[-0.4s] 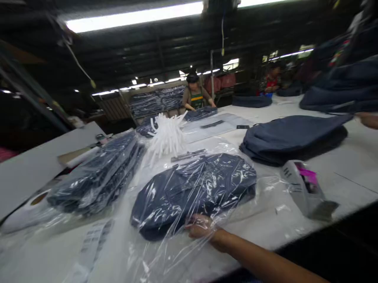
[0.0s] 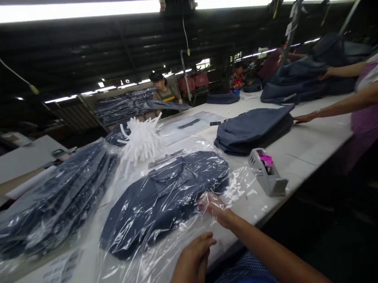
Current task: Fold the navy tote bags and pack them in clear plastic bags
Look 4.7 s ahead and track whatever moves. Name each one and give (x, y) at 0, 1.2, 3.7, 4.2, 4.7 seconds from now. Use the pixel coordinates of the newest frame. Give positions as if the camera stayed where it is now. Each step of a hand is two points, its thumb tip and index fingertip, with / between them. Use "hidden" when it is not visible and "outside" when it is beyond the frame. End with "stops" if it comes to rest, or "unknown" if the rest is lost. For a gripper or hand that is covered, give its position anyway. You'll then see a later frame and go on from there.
navy tote bag: (164, 200) hidden (176, 192) stops
clear plastic bag: (167, 211) (169, 203) (177, 205) stops
long white foam strip: hidden hidden hidden outside (111, 256)
right hand: (201, 198)/(201, 196) (234, 230)/(228, 236) unknown

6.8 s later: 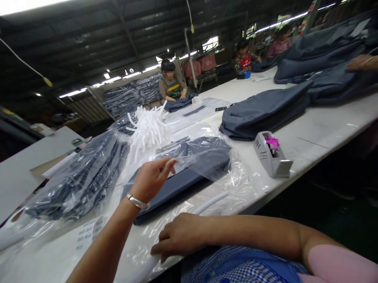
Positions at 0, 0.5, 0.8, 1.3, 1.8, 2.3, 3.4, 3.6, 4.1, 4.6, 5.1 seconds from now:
long white foam strip: (180, 224) (192, 191) (191, 191) (189, 190) hidden hidden hidden hidden hidden hidden hidden
left hand: (176, 162)/(175, 171) (171, 163)/(171, 172) (182, 188)/(180, 174) (166, 189)/(169, 173) (172, 202)/(174, 192) (182, 226)/(192, 209) (170, 201)/(165, 189) (162, 209)/(151, 195) (159, 224)/(137, 210) (155, 228)/(153, 213) (165, 235)/(167, 219)
right hand: (160, 262)/(155, 255) (194, 190)/(190, 189) (192, 193)/(189, 191) (189, 190)/(188, 190) unknown

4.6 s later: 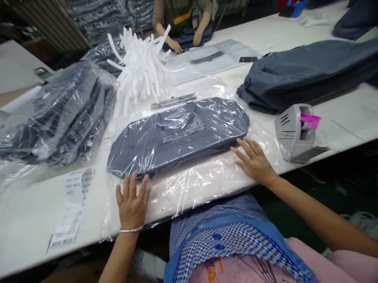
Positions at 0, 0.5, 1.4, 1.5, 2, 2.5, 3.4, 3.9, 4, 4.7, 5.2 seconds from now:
clear plastic bag: (182, 149) (182, 149) (182, 149) (182, 149) (182, 149) (182, 149) (177, 140) (189, 136) (190, 136) (197, 135) (197, 134)
left hand: (149, 190)/(146, 176) (159, 198)/(162, 185) (178, 191)/(181, 179) (172, 182)/(173, 168) (173, 182)/(173, 167) (173, 182)/(172, 167) (165, 175)/(171, 162) (150, 179)/(157, 171) (145, 183)/(151, 175) (109, 171)/(115, 177) (98, 171)/(103, 173)
right hand: (237, 161)/(231, 148) (230, 194)/(221, 185) (201, 163)/(193, 149) (202, 165)/(194, 150) (219, 206)/(208, 190) (220, 192)/(212, 190) (190, 137)/(191, 139) stops

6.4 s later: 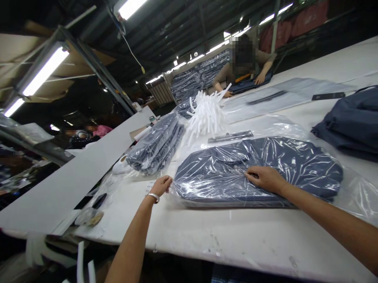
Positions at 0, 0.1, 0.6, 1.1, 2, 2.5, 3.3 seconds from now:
clear plastic bag: (256, 172) (255, 171) (254, 172) (221, 177) (221, 180) (215, 179) (220, 175)
left hand: (173, 179)/(171, 184) (173, 180)/(170, 186) (183, 177)/(184, 171) (218, 192)/(218, 181) (219, 191)/(217, 180) (215, 193)/(219, 184) (213, 195)/(218, 188)
right hand: (246, 175)/(249, 177) (246, 175)/(249, 177) (247, 174)/(250, 178) (245, 177)/(248, 175) (363, 216)/(354, 207) (349, 231)/(343, 211) (324, 162)/(338, 170)

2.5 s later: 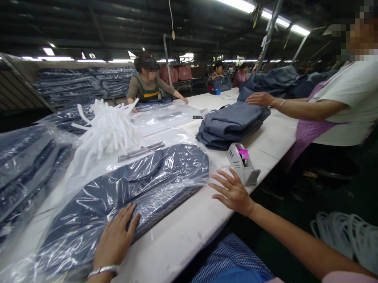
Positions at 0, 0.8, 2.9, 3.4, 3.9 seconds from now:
clear plastic bag: (131, 205) (133, 191) (146, 181) stops
piece of clear tape: hidden hidden (261, 176) (255, 186) (227, 182)
right hand: (215, 193)/(210, 183) (202, 156)/(208, 159) (264, 168)/(258, 169) (256, 184)/(256, 191) (230, 178)/(233, 179)

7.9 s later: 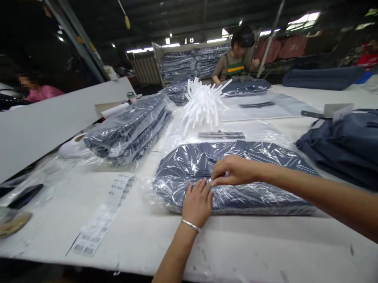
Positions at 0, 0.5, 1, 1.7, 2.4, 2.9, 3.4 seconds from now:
navy tote bag: (236, 178) (236, 178) (236, 178) (236, 178) (236, 180) (296, 185) (251, 191)
clear plastic bag: (236, 178) (236, 178) (236, 178) (236, 178) (236, 180) (296, 185) (247, 184)
piece of clear tape: (211, 183) (184, 180) hidden hidden hidden hidden hidden
left hand: (211, 193)/(213, 183) (211, 193)/(211, 183) (211, 192)/(212, 183) (200, 182)/(197, 174) (226, 195)/(243, 176) (237, 212)/(239, 185) (188, 200)/(183, 184)
right hand: (214, 185)/(214, 185) (185, 183)/(187, 175) (194, 161)/(198, 163) (268, 220)/(263, 216) (268, 211)/(264, 201) outside/(355, 169) (304, 132)/(275, 137)

